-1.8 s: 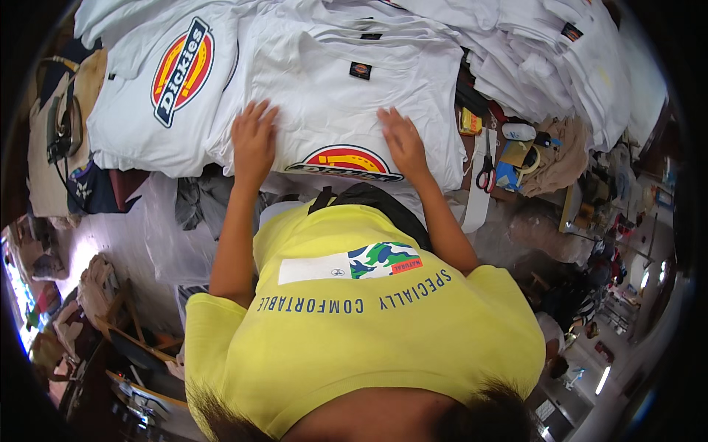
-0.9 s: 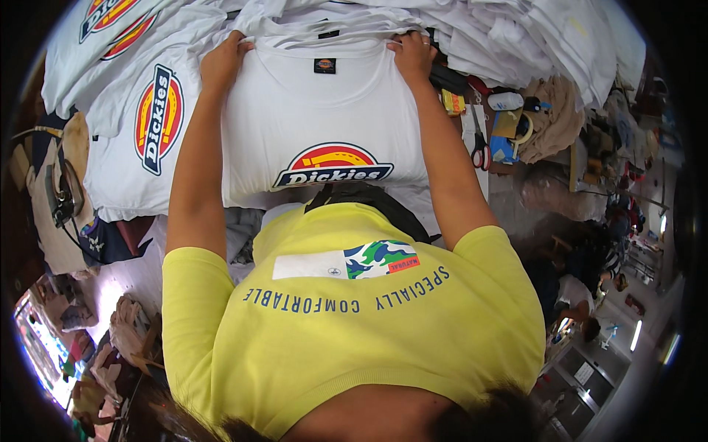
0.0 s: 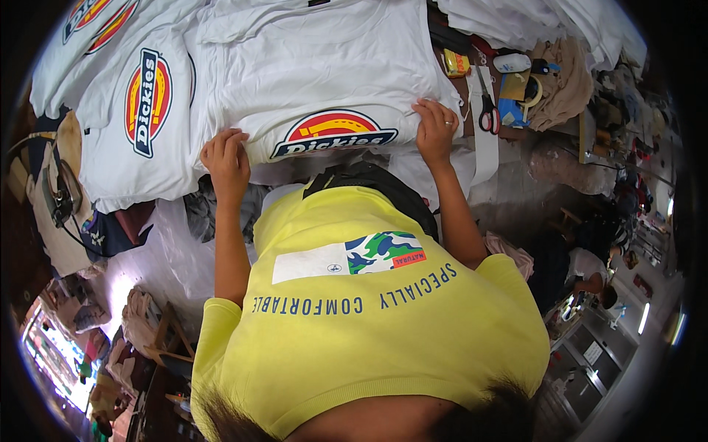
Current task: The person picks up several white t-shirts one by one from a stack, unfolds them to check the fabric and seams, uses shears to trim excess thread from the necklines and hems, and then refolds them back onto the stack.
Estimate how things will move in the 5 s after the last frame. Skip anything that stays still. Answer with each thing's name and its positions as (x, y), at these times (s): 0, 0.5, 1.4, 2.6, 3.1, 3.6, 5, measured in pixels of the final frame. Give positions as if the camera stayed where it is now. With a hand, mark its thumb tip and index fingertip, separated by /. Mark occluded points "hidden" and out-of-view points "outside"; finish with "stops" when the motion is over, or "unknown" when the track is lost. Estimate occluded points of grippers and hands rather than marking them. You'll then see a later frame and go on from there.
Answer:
white Dickies shirt with bright logo: (332, 133) (339, 123) (360, 116) (345, 128) (345, 128) (330, 125) hidden
left hand: (239, 146)/(244, 136) (210, 78)/(198, 71) (394, 12)/outside (290, 63)/(296, 51) (292, 68)/(298, 52) (222, 94)/(208, 78) unknown
right hand: (424, 119)/(416, 107) (425, 59)/(433, 41) (426, 151)/(435, 150) (414, 176)/(418, 172) (418, 174)/(423, 171) (422, 162)/(426, 157) unknown

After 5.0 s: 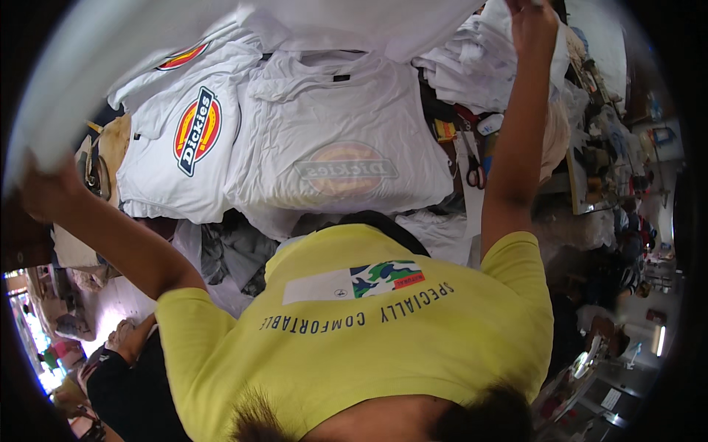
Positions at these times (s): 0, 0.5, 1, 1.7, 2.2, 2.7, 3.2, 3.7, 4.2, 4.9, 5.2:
white Dickies shirt with bright logo: (299, 20) (318, 147) (329, 209) (328, 122) (261, 153) (85, 207) (180, 149) (175, 156) stops
left hand: (69, 148)/(57, 146) (254, 288)/(254, 265) (158, 405)/(162, 402) (232, 176)/(241, 174) (91, 283)/(74, 267) (67, 348)/(58, 341) (177, 291)/(172, 271) outside (156, 200)/(151, 193) (230, 236)/(235, 233) (198, 229)/(207, 226)
right hand: outside (436, 167)/(435, 159) (504, 177)/(504, 180) (439, 154)/(442, 139) (503, 13)/outside outside (268, 56)/(265, 51) (425, 133)/(426, 125) (426, 154)/(436, 142) (421, 146)/(431, 134) (420, 145)/(430, 133)

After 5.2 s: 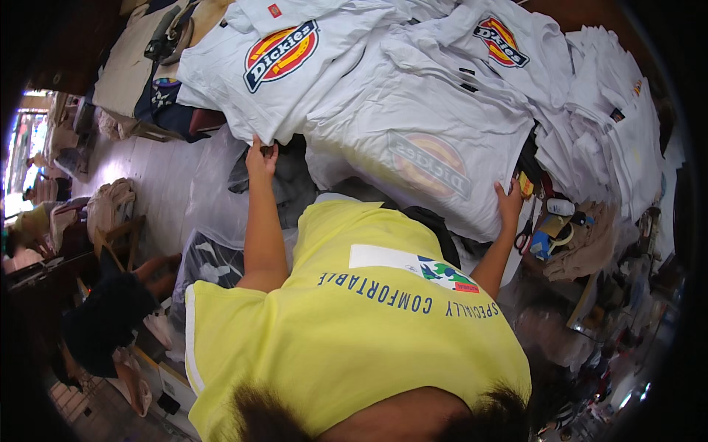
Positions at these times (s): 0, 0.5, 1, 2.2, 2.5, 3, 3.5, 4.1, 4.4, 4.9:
inside-out white Dickies shirt: (426, 149) (426, 149) (437, 149) (475, 205) (494, 217) (497, 237) (500, 267) (448, 134) (449, 138) (443, 135)
inside-out white Dickies shirt: hidden hidden hidden (432, 123) (441, 148) (400, 179) stops
left hand: (255, 133)/(264, 135) (280, 154)/(277, 155) (344, 140)/(337, 133) outside (466, 120)/(456, 102) (471, 128)/(490, 108) (353, 183)/(366, 176) (396, 15)/outside (375, 107)/(366, 103) (370, 26)/(368, 32)
right hand: (497, 184)/(509, 180) (496, 203)/(504, 204) (483, 223)/(495, 225) (524, 277)/(521, 259) (471, 282)/(470, 268) (463, 287)/(471, 272) (595, 328)/(604, 322) (579, 120)/(600, 115) (495, 179)/(499, 184) (515, 174)/(520, 182)

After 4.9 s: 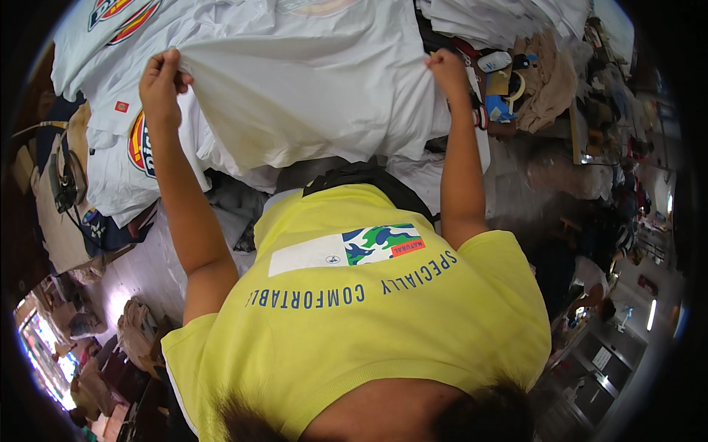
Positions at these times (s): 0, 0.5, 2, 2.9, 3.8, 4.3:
inside-out white Dickies shirt: (315, 77) (316, 61) (299, 69) (295, 66) (297, 79) (300, 78)
left hand: (173, 50)/(179, 54) (226, 101)/(213, 82) (200, 133)/(187, 124) (200, 128)/(193, 120) (197, 166)/(192, 165) (197, 170)/(202, 164)
right hand: (424, 58)/(435, 62) (424, 74)/(425, 57) (412, 83)/(414, 67) (395, 85)/(394, 67) (466, 121)/(477, 116) (517, 122)/(512, 125)

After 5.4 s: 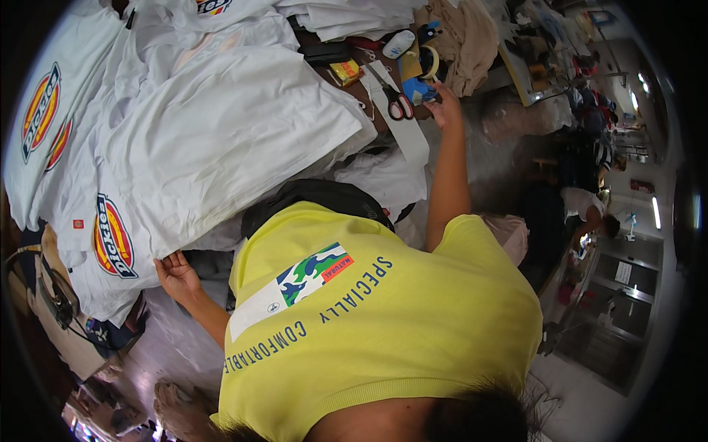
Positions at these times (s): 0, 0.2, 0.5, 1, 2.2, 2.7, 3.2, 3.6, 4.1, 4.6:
inside-out white Dickies shirt: (232, 133) (226, 134) (232, 143) (209, 140) (214, 142) (227, 136) (214, 139) (247, 150) (240, 149) (233, 167)
left hand: (154, 261)/(156, 249) (155, 264)/(157, 252) (154, 262)/(158, 250) (158, 251)/(162, 241) (149, 269)/(155, 269) (122, 172)/(118, 179) (99, 215)/(103, 210) (216, 276)/(216, 279) (170, 205)/(161, 198) (173, 258)/(171, 260)
right hand: (437, 84)/(433, 81) (433, 91)/(432, 89) (427, 96)/(427, 99) (297, 116)/(295, 112) (265, 102)/(264, 92) (305, 71)/(307, 70) (317, 84)/(318, 84) (359, 196)/(362, 195) (294, 79)/(297, 68) (347, 111)/(352, 102)

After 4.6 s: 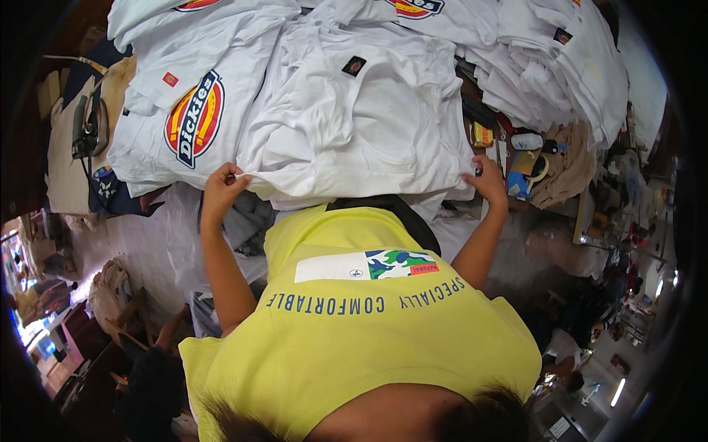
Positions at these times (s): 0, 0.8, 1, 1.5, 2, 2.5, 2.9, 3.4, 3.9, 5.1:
inside-out white Dickies shirt: (354, 144) (431, 204) (406, 164) (365, 151) (369, 148) (386, 154) (381, 160) (387, 160) (390, 155) (339, 122)
left hand: (245, 177)/(242, 177) (248, 259)/(250, 240) (266, 179)/(253, 162) (289, 126)/(285, 116) (290, 129)/(284, 112) (301, 197)/(312, 192) (298, 173)/(298, 159) (299, 148)/(290, 138) (224, 91)/(225, 88) (196, 81)/(205, 81)
right hand: (465, 167)/(471, 162) (612, 178)/(607, 162) (561, 119)/(553, 105) (440, 78)/(451, 70) (453, 60)/(445, 51) (485, 89)/(473, 85) (469, 73)/(445, 62) (470, 179)/(470, 182) (547, 115)/(545, 107) (424, 166)/(435, 155)

